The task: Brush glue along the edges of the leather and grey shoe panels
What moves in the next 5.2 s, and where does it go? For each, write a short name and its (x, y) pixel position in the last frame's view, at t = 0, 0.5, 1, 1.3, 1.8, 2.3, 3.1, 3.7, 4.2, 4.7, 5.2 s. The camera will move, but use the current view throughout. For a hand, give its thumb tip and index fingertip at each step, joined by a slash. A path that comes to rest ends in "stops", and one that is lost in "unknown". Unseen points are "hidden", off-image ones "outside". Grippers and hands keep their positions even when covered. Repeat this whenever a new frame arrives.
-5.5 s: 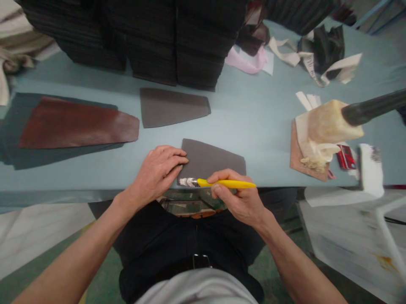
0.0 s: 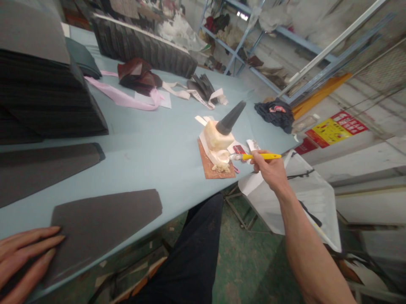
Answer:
yellow-handled glue brush: (255, 156) (252, 163) (253, 164) (257, 174) (148, 234) (95, 260) (94, 263) (126, 247) (151, 231) (169, 221) (182, 212)
right hand: (250, 151)/(251, 156) (250, 158)/(250, 162) (249, 159)/(250, 161) (250, 168)/(254, 170) (144, 232)/(150, 228) (79, 272)/(93, 259) (80, 275)/(86, 270) (118, 255)/(118, 253) (143, 237)/(144, 235) (162, 224)/(162, 223) (177, 213)/(177, 211)

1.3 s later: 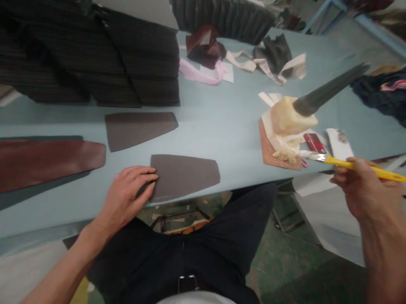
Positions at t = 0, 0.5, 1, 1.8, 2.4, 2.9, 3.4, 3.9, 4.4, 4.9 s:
yellow-handled glue brush: (353, 166) (219, 190) (184, 194) (181, 196) (201, 193) (218, 189) (233, 186) (243, 183) (252, 183) (263, 180)
right hand: (343, 156)/(346, 161) (219, 186)/(217, 187) (177, 197)/(179, 193) (175, 200)/(175, 199) (195, 197)/(194, 196) (212, 191)/(211, 190) (227, 187)/(225, 186) (239, 182)/(237, 181) (249, 181)/(246, 180) (259, 178)/(256, 177)

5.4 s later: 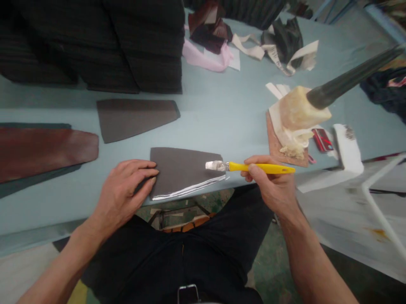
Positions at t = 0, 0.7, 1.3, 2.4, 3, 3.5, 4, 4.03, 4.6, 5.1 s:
yellow-handled glue brush: (250, 168) (183, 134) (173, 131) (184, 137) (199, 139) (210, 140) (218, 143) (218, 143) (224, 144) (229, 146)
right hand: (248, 164)/(243, 164) (175, 133)/(179, 134) (164, 134)/(168, 135) (177, 140)/(178, 140) (193, 142)/(194, 142) (203, 143)/(203, 144) (212, 145)/(210, 144) (213, 145)/(211, 144) (218, 146)/(216, 146) (223, 148)/(223, 146)

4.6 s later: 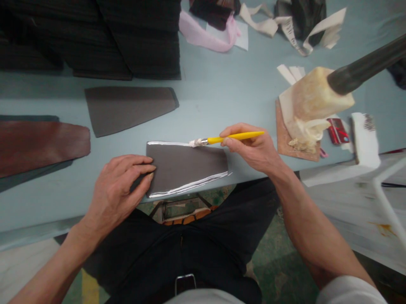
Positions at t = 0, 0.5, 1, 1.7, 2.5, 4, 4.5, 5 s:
yellow-handled glue brush: (227, 138) (234, 140) (235, 140) (235, 141) (235, 141) (234, 144) (241, 142) (247, 142)
right hand: (221, 141)/(219, 140) (227, 142)/(226, 140) (231, 141)/(228, 140) (232, 140)/(229, 140) (232, 140)/(230, 141) (234, 142)/(231, 142) (246, 139)/(240, 139) (253, 138)/(244, 139)

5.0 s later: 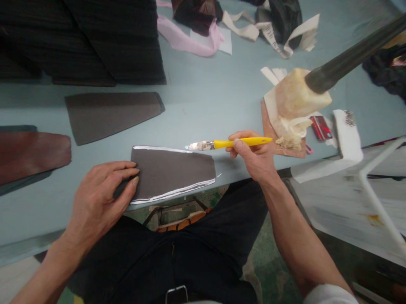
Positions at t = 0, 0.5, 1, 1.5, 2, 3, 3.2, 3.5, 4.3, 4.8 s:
yellow-handled glue brush: (230, 144) (219, 145) (227, 147) (236, 151) (248, 155) (268, 148) (266, 152) (265, 151) (254, 140) (253, 142)
left hand: (134, 180)/(138, 174) (134, 180)/(138, 174) (135, 180)/(139, 174) (134, 180)/(138, 174) (136, 179)/(139, 174) (131, 180)/(136, 174) (127, 178)/(130, 174) (124, 174)/(126, 170) (181, 144)/(173, 129) (181, 148)/(180, 126)
right hand: (235, 140)/(229, 140) (215, 143)/(213, 146) (223, 146)/(220, 147) (232, 149)/(229, 151) (243, 154)/(240, 154) (278, 144)/(259, 142) (269, 154)/(253, 150) (262, 152)/(254, 148) (242, 149)/(241, 142) (237, 150)/(239, 144)

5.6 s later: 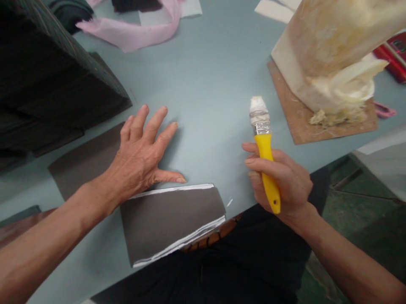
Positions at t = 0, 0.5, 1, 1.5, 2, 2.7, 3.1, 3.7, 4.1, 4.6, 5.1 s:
left hand: (187, 186)/(177, 127) (208, 182)/(200, 126) (184, 185)/(178, 127) (217, 178)/(209, 122) (200, 185)/(194, 126) (202, 185)/(201, 124) (208, 143)/(187, 90) (211, 139)/(191, 86) (200, 116)/(177, 80) unknown

